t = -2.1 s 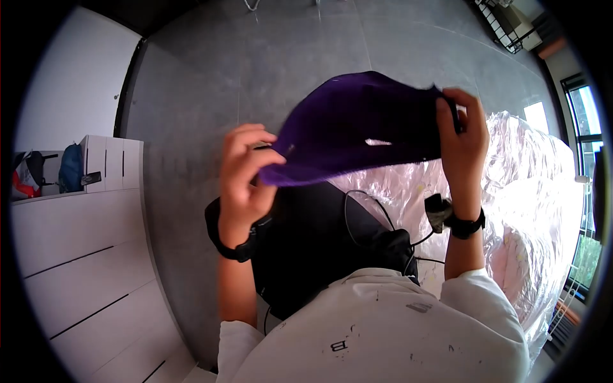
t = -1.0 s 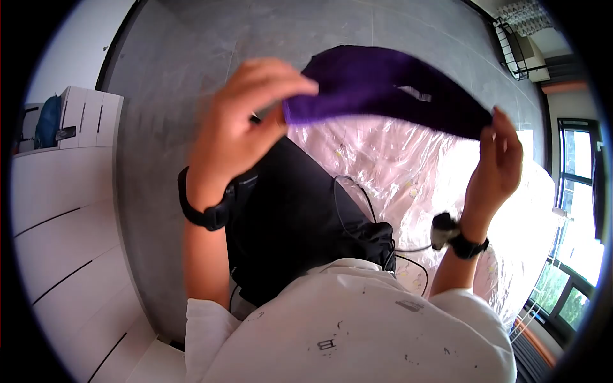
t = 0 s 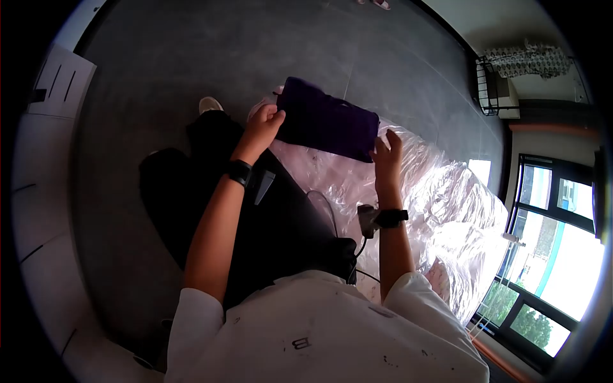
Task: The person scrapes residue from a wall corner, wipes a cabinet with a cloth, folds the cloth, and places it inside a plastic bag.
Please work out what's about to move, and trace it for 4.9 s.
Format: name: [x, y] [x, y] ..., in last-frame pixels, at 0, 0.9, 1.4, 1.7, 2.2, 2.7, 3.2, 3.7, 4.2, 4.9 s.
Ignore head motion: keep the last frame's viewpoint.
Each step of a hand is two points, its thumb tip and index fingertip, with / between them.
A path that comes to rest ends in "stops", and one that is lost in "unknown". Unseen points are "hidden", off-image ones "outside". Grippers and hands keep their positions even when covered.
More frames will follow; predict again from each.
purple cloth: [328, 120] [327, 125] [335, 142] [342, 141] [335, 138] [339, 134] [360, 138] [349, 156] [344, 122] [349, 127]
left hand: [283, 108]/[278, 103] [279, 136]/[271, 137] [287, 159]/[285, 152] [287, 158]/[286, 152] [290, 152]/[289, 145] [298, 142]/[294, 136] [330, 133]/[326, 127] [337, 109]/[332, 95] [308, 83]/[306, 83] [316, 78]/[312, 76]
right hand: [379, 141]/[390, 131] [373, 162]/[374, 155] [376, 168]/[381, 157] [316, 134]/[331, 113] [348, 179]/[348, 170] [342, 175]/[347, 164] [352, 166]/[359, 157] [411, 183]/[414, 174] [393, 140]/[393, 132] [415, 133]/[410, 133]

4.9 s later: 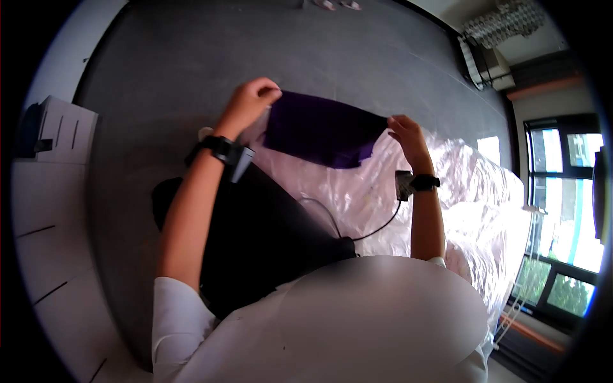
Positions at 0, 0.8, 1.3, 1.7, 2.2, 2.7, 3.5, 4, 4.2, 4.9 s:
purple cloth: [323, 129] [319, 135] [301, 133] [299, 138] [309, 149] [301, 159] [304, 152] [304, 152] [305, 151] [304, 161]
left hand: [279, 92]/[276, 91] [281, 129]/[276, 119] [266, 123]/[266, 118] [262, 128]/[263, 123] [283, 145]/[280, 140] [280, 146]/[277, 143] [278, 140]/[275, 135] [276, 142]/[274, 139] [275, 140]/[273, 136] [274, 149]/[271, 146]
right hand: [392, 120]/[389, 121] [354, 134]/[356, 126] [330, 138]/[340, 121] [329, 139]/[345, 124] [328, 151]/[339, 138] [324, 169]/[331, 161] [386, 235]/[443, 156] [445, 377]/[498, 382] [470, 365]/[509, 370] [520, 356]/[522, 370]

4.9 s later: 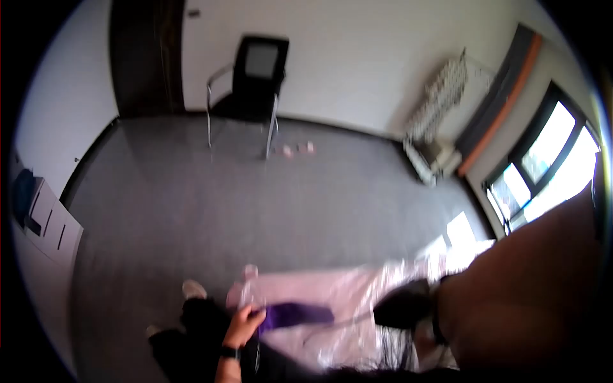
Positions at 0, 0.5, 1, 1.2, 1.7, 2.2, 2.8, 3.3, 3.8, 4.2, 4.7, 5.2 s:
purple cloth: [295, 314] [288, 312] [285, 312] [280, 314] [282, 316] [265, 301] [248, 283] [253, 279] [281, 288] [284, 304] [279, 335] [276, 325]
large clear plastic bag with blue zip: [407, 273] [407, 273] [407, 273] [407, 273] [407, 273] [407, 273] [407, 273] [407, 273] [407, 273] [407, 273] [407, 273] [416, 323]
left hand: [266, 307]/[262, 304] [264, 308]/[262, 305] [260, 304]/[258, 301] [259, 304]/[256, 301] [260, 313]/[257, 310] [268, 319]/[268, 315] [266, 320]/[265, 315] [266, 322]/[264, 319] [283, 338]/[277, 333] [284, 340]/[279, 335] [281, 339]/[278, 334] [271, 330]/[269, 327]
right hand: outside [455, 359]/[444, 369] [427, 314]/[431, 318] [309, 304]/[307, 291] [313, 304]/[313, 300] [269, 283]/[268, 273] [252, 303]/[246, 288] [251, 301]/[246, 284] [276, 309]/[274, 292] [283, 320]/[279, 306] [280, 329]/[270, 317] [366, 308]/[375, 293]

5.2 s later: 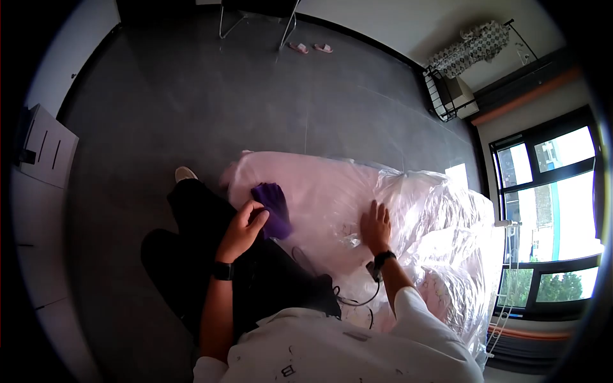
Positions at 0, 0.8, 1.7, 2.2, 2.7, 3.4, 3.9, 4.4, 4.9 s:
purple cloth: [273, 209] [276, 208] [273, 210] [264, 207] [263, 213] [249, 196] [270, 220] [284, 243] [279, 228]
large clear plastic bag with blue zip: [417, 239] [415, 259] [397, 235] [397, 235] [397, 235] [397, 235] [397, 241] [411, 254] [388, 231]
left hand: [268, 213]/[265, 211] [270, 214]/[266, 212] [267, 214]/[265, 212] [255, 204]/[254, 202] [235, 203]/[241, 200] [231, 197]/[236, 194] [254, 217]/[256, 217] [276, 228]/[271, 222] [269, 212]/[265, 209]
right hand: [364, 214]/[376, 200] [350, 270]/[356, 256] [333, 252]/[333, 237] [263, 199]/[257, 195] [285, 217]/[281, 204] [257, 190]/[251, 178] [282, 221]/[280, 212] [284, 243]/[283, 226] [278, 227]/[281, 220]

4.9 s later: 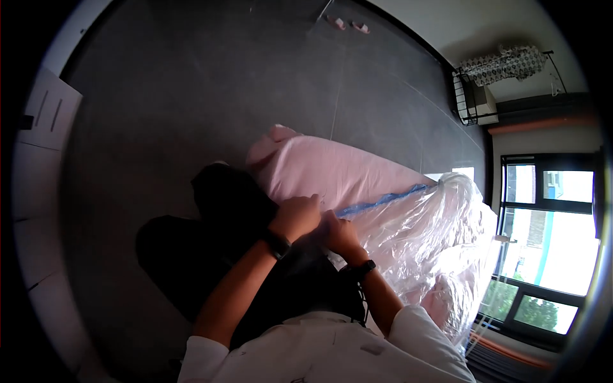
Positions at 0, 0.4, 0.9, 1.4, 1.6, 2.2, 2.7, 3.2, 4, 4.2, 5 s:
purple cloth: [324, 228] [362, 243] [421, 265] [394, 195] [391, 220] [382, 216] [373, 205] [318, 183] [344, 183] [378, 221] [340, 226]
large clear plastic bag with blue zip: [426, 244] [427, 225] [457, 241] [471, 269] stops
left hand: [317, 211]/[312, 206] [341, 215]/[339, 211] [396, 254]/[398, 253] [375, 195]/[370, 192] [403, 232]/[395, 221] [376, 227]/[373, 232] [352, 218]/[358, 216] [312, 207]/[330, 197] [340, 204]/[340, 184] [365, 229]/[362, 222] [316, 224]/[334, 207]
right hand: [322, 225]/[325, 217] [347, 249]/[353, 246] [428, 275]/[442, 280] [388, 194]/[393, 184] [379, 203]/[383, 190] [393, 190]/[390, 178] [382, 175]/[370, 167] [318, 146]/[311, 138] [351, 165]/[351, 152] [397, 219]/[404, 204] [358, 185]/[367, 167]

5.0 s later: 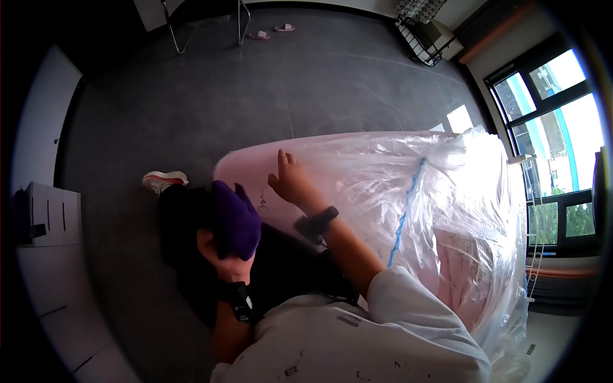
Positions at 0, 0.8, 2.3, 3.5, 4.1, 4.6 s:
purple cloth: [235, 220] [266, 225] [362, 201] [291, 203] [291, 214] [305, 211]
large clear plastic bag with blue zip: [426, 211] [426, 217] [423, 205] [405, 194] [395, 195] [388, 210]
left hand: [205, 225]/[221, 206] [243, 220]/[259, 210] [359, 189]/[363, 184] [286, 188]/[278, 184] [289, 198]/[294, 198] [302, 199]/[304, 202]
right hand: [279, 175]/[282, 154] [407, 208]/[410, 203] [267, 236]/[263, 224] [311, 198]/[312, 188] [312, 204]/[314, 191] [305, 207]/[303, 202]

